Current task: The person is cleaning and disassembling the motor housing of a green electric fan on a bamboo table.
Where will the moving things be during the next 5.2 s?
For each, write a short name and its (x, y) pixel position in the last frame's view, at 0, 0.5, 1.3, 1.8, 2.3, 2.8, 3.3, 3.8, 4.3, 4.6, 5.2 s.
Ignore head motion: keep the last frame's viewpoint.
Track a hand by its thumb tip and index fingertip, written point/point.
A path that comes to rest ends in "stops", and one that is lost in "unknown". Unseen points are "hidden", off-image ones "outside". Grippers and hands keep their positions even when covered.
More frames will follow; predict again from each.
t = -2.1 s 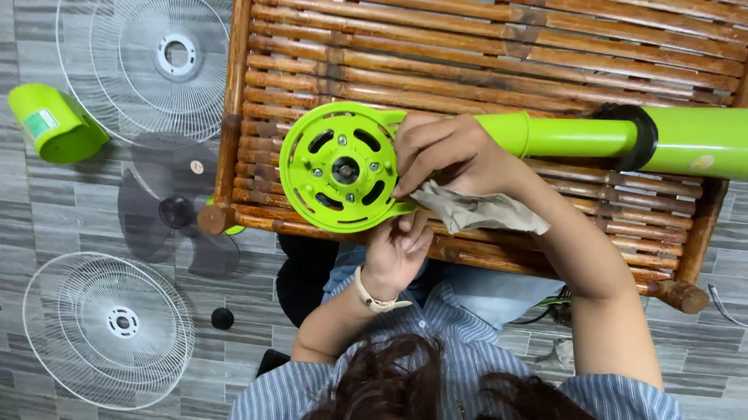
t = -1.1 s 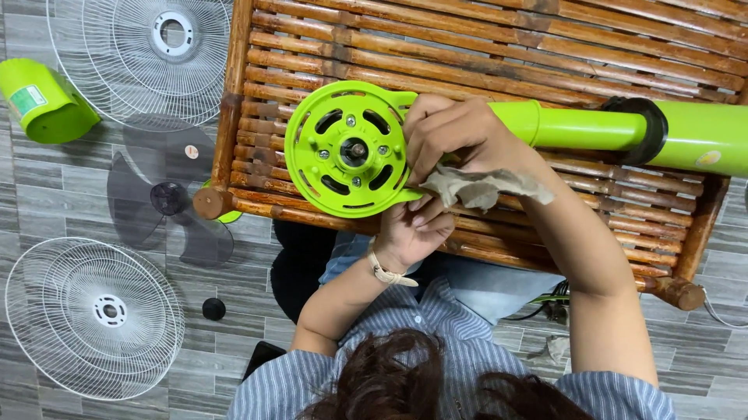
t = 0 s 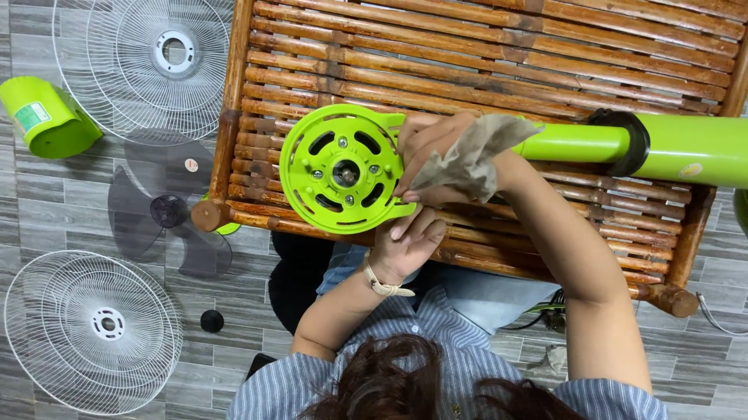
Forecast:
green electric fan body: (532, 142) (522, 137) (514, 132) (516, 137) (514, 131) (515, 127) (510, 125) (511, 129) (518, 136) (515, 135) (508, 132)
grayish-white cleaning wipe: (473, 156) (474, 183) (473, 170) (452, 207) (453, 206) (440, 214) (405, 235) (410, 245) (412, 254) (408, 253) (405, 227)
left hand: (400, 203)/(389, 217) (404, 213)/(414, 206) (399, 206)/(397, 226) (370, 222)/(416, 226) (365, 215)/(412, 220) (384, 215)/(434, 201) (383, 200)/(421, 181) (389, 212)/(383, 204) (380, 209)/(377, 216) (371, 208)/(370, 218) (371, 202)/(361, 235)
right hand: (401, 198)/(405, 199) (426, 203)/(409, 205) (408, 184)/(403, 182) (399, 169)/(396, 178) (400, 177)/(402, 167) (399, 174)/(400, 169) (402, 176)/(400, 176) (402, 184)/(412, 188) (413, 186)/(426, 196) (409, 188)/(422, 196) (398, 187)/(411, 184)

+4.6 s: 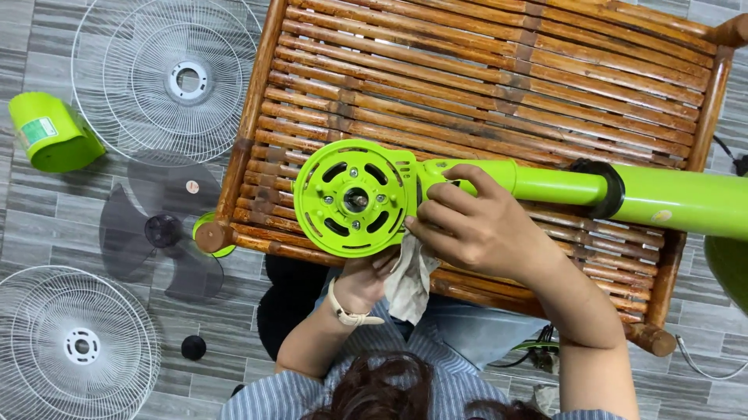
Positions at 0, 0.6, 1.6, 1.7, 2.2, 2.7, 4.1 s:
grayish-white cleaning wipe: (409, 279) (408, 253) (478, 227) (483, 225) (441, 244) (424, 226) hidden
left hand: (373, 236)/(372, 246) (373, 230)/(361, 261) (392, 237)/(399, 243) (396, 238)/(403, 242) (399, 245)/(404, 238) (400, 254)/(398, 246) (400, 253)/(396, 242)
right hand: (413, 218)/(425, 226) (404, 217)/(415, 215) (418, 253)/(423, 238) (412, 248)/(419, 236) (457, 241)/(443, 239) (435, 232)/(445, 219) (425, 226)/(429, 220)

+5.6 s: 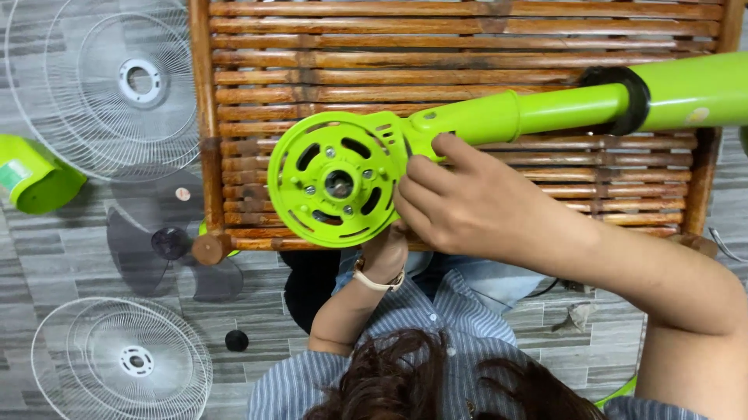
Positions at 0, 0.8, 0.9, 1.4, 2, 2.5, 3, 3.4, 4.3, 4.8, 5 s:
green electric fan body: (511, 115) (522, 121) (522, 121) (516, 122) (516, 119) (516, 121) (518, 112) (520, 115) (531, 126) (531, 138) (534, 134)
grayish-white cleaning wipe: hidden hidden hidden hidden hidden hidden (440, 233) (431, 222) (440, 177) (443, 157) (447, 144)
left hand: (423, 167)/(430, 178) (429, 218)/(426, 204) (429, 218)/(426, 205) (419, 212)/(416, 201) (400, 227)/(394, 212) (398, 218)/(401, 213) (420, 255)/(415, 249) (420, 248)/(420, 242) (403, 248)/(413, 246) (360, 244)/(258, 200) (381, 216)/(252, 180)
right hand: (419, 195)/(410, 186) (432, 198)/(421, 187) (430, 200)/(421, 187) (420, 189)/(393, 180) (420, 175)/(386, 162) (420, 171)/(387, 163) (413, 161)/(381, 157) (414, 168)/(388, 159) (444, 163)/(442, 146) (441, 150)/(424, 141) (447, 133)/(425, 125)

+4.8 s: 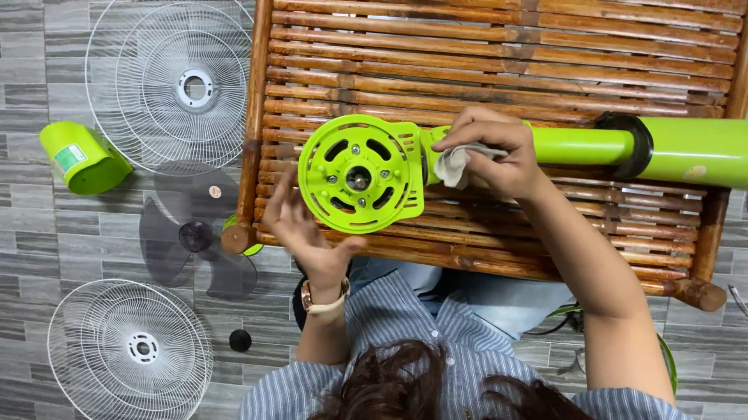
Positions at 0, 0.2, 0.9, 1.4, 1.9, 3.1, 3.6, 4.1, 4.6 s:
green electric fan body: (536, 145) (540, 144) (538, 148) (523, 144) (556, 160) (551, 173) (555, 163) (551, 171) (531, 163)
grayish-white cleaning wipe: (457, 162) (461, 151) (456, 158) (455, 188) (488, 155) (490, 181) (489, 192) (490, 196) (491, 217)
left hand: (374, 234)/(287, 185) (395, 214)/(284, 166) (401, 206)/(306, 160) (416, 210)/(341, 169) (401, 212)/(321, 191) (421, 269)/(430, 239) (421, 281)/(436, 239) (425, 269)/(435, 235) (431, 263)/(438, 256)
right hand: (455, 155)/(441, 147) (462, 140)/(443, 134) (454, 153)/(438, 151) (443, 193)/(435, 181) (469, 146)/(463, 131) (472, 178)/(471, 166) (460, 193)/(462, 191) (456, 199)/(453, 198) (464, 228)/(459, 227)

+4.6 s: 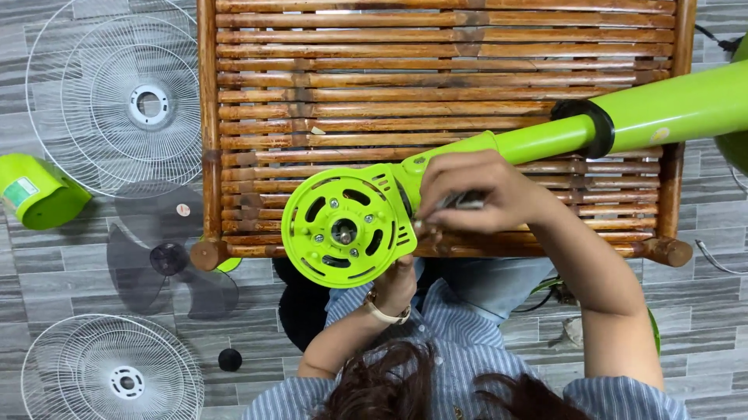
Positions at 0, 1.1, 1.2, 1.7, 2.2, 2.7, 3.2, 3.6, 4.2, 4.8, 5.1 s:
green electric fan body: (491, 147) (495, 147) (495, 147) (497, 148) (496, 147) (496, 148) (490, 147) (488, 144) (474, 145) (486, 137) (488, 140)
grayish-white cleaning wipe: (453, 204) hidden hidden hidden hidden hidden hidden hidden hidden (415, 204) (413, 212)
left hand: (405, 256)/(412, 248) (430, 252)/(410, 225) (433, 249)/(412, 221) (430, 256)/(404, 227) (430, 258)/(410, 229) (430, 262)/(405, 232) (393, 239)/(432, 265) (402, 228)/(425, 242) (383, 226)/(391, 228) (400, 232)/(400, 246) (400, 242)/(397, 249)
right hand: (429, 218)/(423, 217) (416, 222)/(422, 218) (416, 220)/(423, 218) (407, 208)/(417, 211) (399, 205)/(410, 211) (402, 210)/(406, 210) (409, 225)/(407, 216) (405, 227)/(402, 215) (393, 222)/(392, 209) (412, 148)/(370, 135) (410, 151)/(368, 136)

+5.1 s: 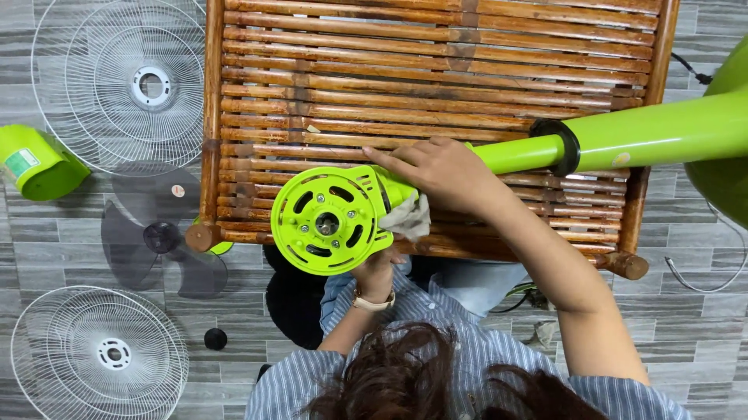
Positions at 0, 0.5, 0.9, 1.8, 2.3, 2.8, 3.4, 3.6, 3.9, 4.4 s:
green electric fan body: (479, 157) (483, 156) (486, 160) (484, 155) (483, 155) (482, 159) (483, 155) (486, 154) (490, 156) (497, 158)
grayish-white cleaning wipe: (407, 217) (407, 225) (409, 228) (366, 260) (334, 285) (259, 247) (274, 240) (286, 246) (284, 250) (292, 242)
left hand: (393, 245)/(390, 251) (376, 239)/(391, 270) (377, 242)/(378, 269) (364, 277)/(360, 287) (334, 283)/(333, 283) (277, 294)/(269, 290) (324, 284)/(321, 282) (345, 276)/(339, 275) (331, 274)/(334, 275) (318, 268)/(334, 275)
right hand: (407, 165)/(370, 150) (414, 174)/(372, 150) (418, 199)/(379, 157) (415, 177)/(386, 155) (413, 178)/(387, 153) (412, 179)/(382, 148) (417, 178)/(389, 154) (418, 176)/(390, 154) (421, 178)/(392, 154) (427, 173)/(399, 161)

